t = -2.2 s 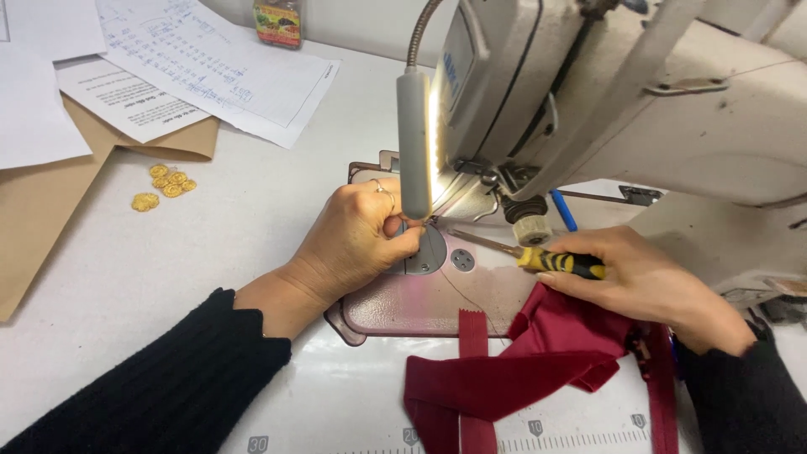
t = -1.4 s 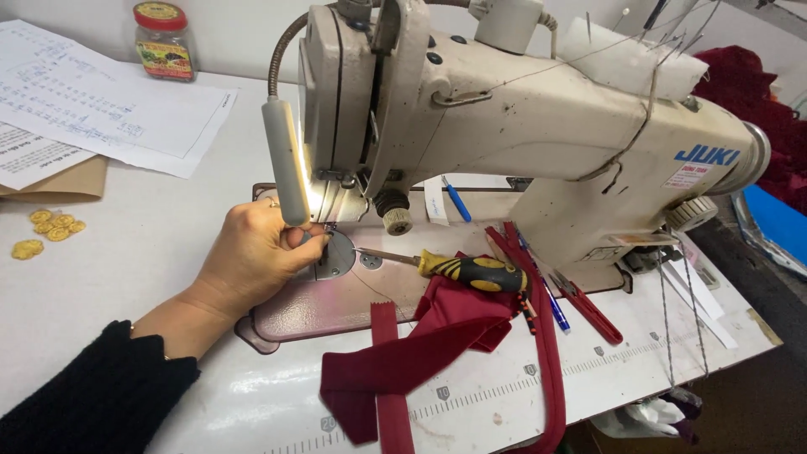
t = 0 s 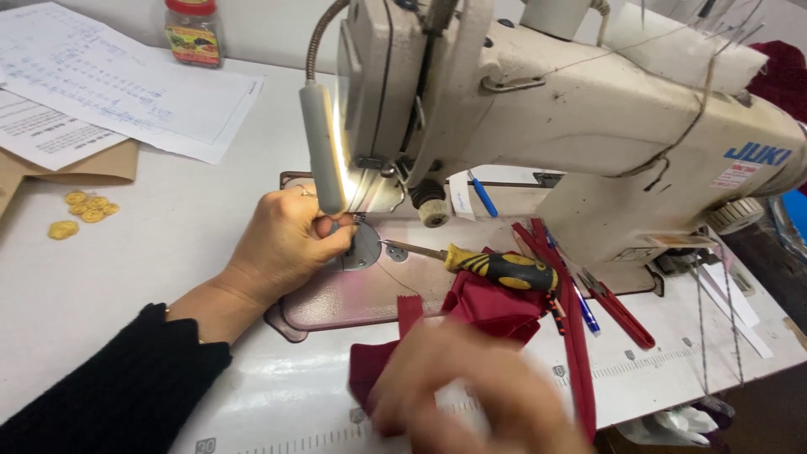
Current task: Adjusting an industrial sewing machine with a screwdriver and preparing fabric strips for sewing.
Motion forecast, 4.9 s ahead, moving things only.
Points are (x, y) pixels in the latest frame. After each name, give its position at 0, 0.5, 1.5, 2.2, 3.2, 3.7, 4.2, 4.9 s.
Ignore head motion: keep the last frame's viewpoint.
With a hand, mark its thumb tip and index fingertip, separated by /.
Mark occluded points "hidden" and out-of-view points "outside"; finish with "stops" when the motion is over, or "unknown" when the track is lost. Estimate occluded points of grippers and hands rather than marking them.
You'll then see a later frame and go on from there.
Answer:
yellow and black screwdriver: (474, 262) (476, 248) (465, 251) (464, 256) (464, 257) (461, 249) stops
left hand: (352, 228)/(327, 235) (346, 237)/(309, 245) stops
right hand: (434, 325)/(430, 313) (489, 266)/(483, 253) (472, 258)/(474, 266) (478, 253)/(474, 268) (479, 251)/(475, 270) (473, 259)/(469, 257) (466, 265)/(486, 237) (461, 265)/(476, 259)

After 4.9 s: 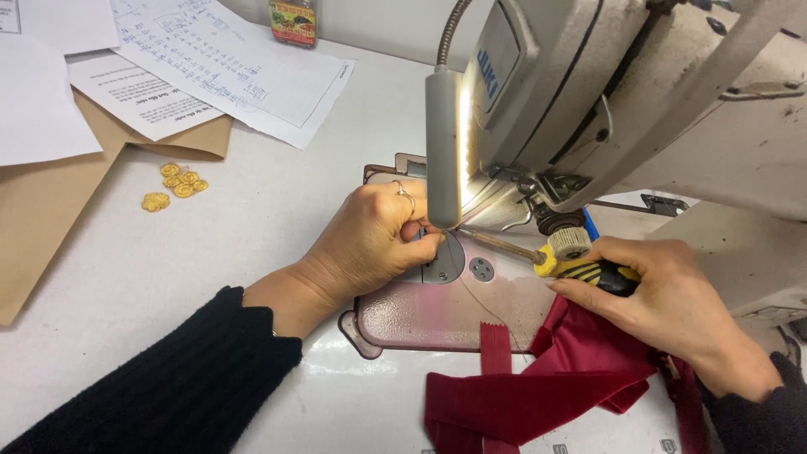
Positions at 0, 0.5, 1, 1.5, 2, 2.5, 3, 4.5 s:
right hand: (557, 288)/(575, 283) (563, 285)/(575, 257) (556, 282)/(585, 266) (554, 283)/(580, 269) (554, 283)/(581, 269) (553, 282)/(588, 275) (552, 282)/(593, 280) (551, 282)/(577, 279)

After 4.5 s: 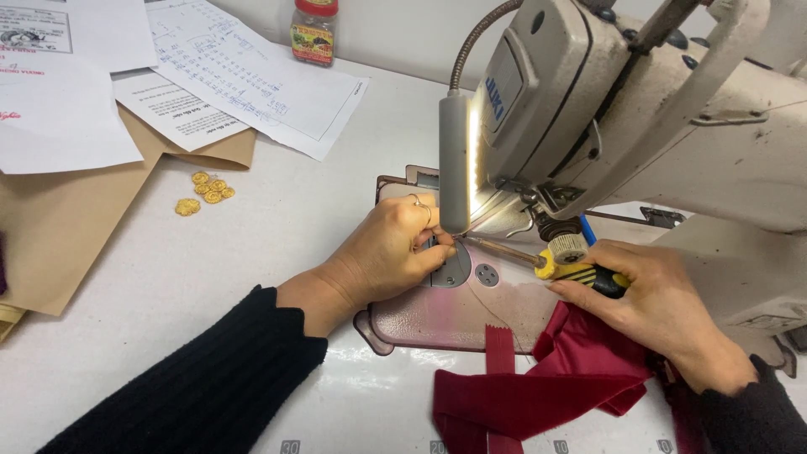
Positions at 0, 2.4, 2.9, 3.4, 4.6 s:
yellow and black screwdriver: (555, 266) (580, 299) stops
red thread snips: hidden hidden outside (754, 380) (451, 303)
right hand: (556, 289)/(580, 286) (625, 215)/(609, 221) (736, 292)/(704, 289) (751, 397)/(726, 362) (424, 312)/(408, 290)

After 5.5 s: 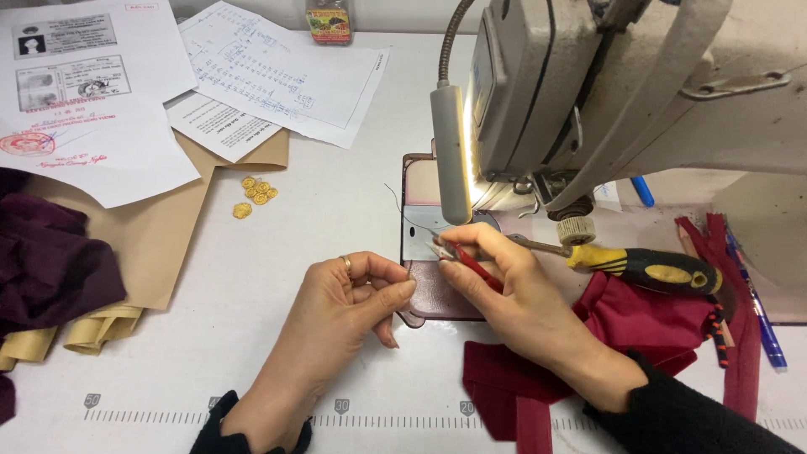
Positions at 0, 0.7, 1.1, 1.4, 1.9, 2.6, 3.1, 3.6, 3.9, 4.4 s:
red thread snips: (472, 265) (457, 285) (487, 309) (538, 414) (663, 441) outside outside (624, 444) outside outside
sewing machine needle: (410, 270) (414, 278) (415, 312) (469, 369) (512, 425) (510, 425) (513, 430) (514, 435) (513, 437) (505, 427)
left hand: (414, 288)/(412, 289) (413, 289)/(411, 290) (421, 334)/(417, 328) (474, 388)/(469, 384) (516, 447)/(509, 441) (515, 451)/(507, 439) outside/(510, 451) outside outside outside/(504, 446)
right hand: (444, 269)/(435, 244) (428, 294)/(420, 272) (458, 311)/(440, 281) (502, 412)/(481, 360) (589, 432)/(564, 368) outside/(534, 419) outside/(540, 402) (570, 440)/(542, 385) (564, 448)/(535, 397) (555, 448)/(530, 403)

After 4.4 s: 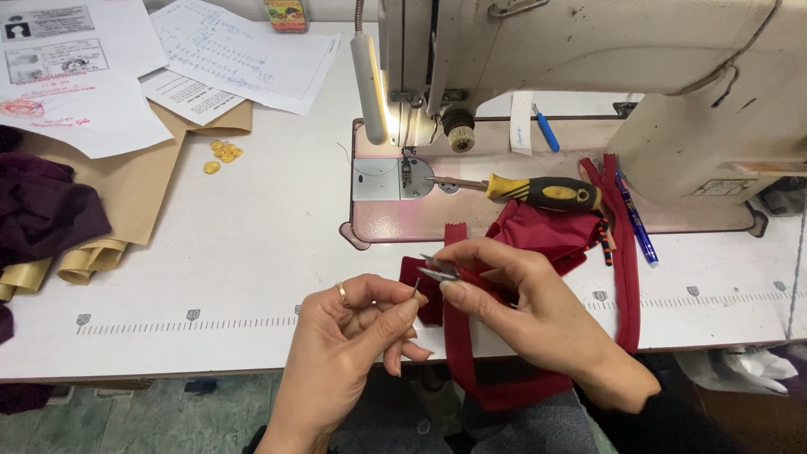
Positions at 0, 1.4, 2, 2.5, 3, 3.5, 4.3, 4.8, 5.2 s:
red thread snips: (470, 277) (484, 262) (466, 279) (478, 279) (466, 293) (485, 274) (482, 283) (699, 251) (717, 246)
sewing machine needle: (416, 288) (416, 286) (416, 282) (416, 286) (417, 291) (422, 292) (423, 293) (454, 280) (472, 272)
left hand: (416, 308)/(418, 304) (416, 302)/(418, 304) (417, 303)/(416, 305) (414, 303)/(421, 301) (414, 304)/(424, 303) (415, 308)/(426, 304) (417, 308)/(433, 310) unknown
right hand: (445, 287)/(434, 269) (454, 273)/(442, 255) (445, 285)/(434, 267) (449, 286)/(440, 267) (439, 303)/(426, 284) (458, 280)/(448, 259) (454, 290)/(441, 272) (666, 247)/(668, 231) (686, 234)/(693, 218)

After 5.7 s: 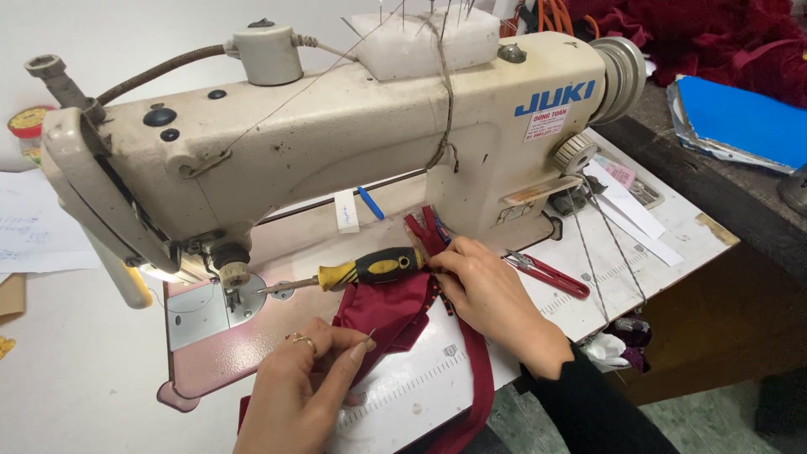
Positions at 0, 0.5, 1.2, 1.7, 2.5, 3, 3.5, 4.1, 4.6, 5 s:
sewing machine needle: (369, 334) (403, 298) (398, 298) (394, 302) hidden hidden (367, 297) (219, 303) (238, 312) (238, 312)
red velvet fabric strip: (382, 315) (382, 315) (406, 316) (399, 321) (399, 322) (399, 320) (393, 307) (406, 288) stops
long red zipper: (477, 353) (477, 353) (476, 353) (461, 355) (464, 355) (461, 353) (443, 328) stops
left hand: (362, 351)/(374, 352) (391, 305)/(398, 315) (389, 303)/(395, 312) (385, 304)/(392, 312) (382, 310)/(390, 313) (381, 308)/(388, 313) (358, 306)/(363, 306) (213, 318)/(226, 315) (229, 326)/(238, 324) (220, 324)/(233, 324)
right hand: (439, 275)/(432, 267) (427, 282)/(426, 284) (413, 286)/(414, 277) (397, 301)/(396, 297) (405, 310)/(388, 301) (401, 299)/(387, 302) (422, 282)/(411, 263) (244, 305)/(254, 322) (242, 304)/(249, 302) (245, 301)/(251, 302)

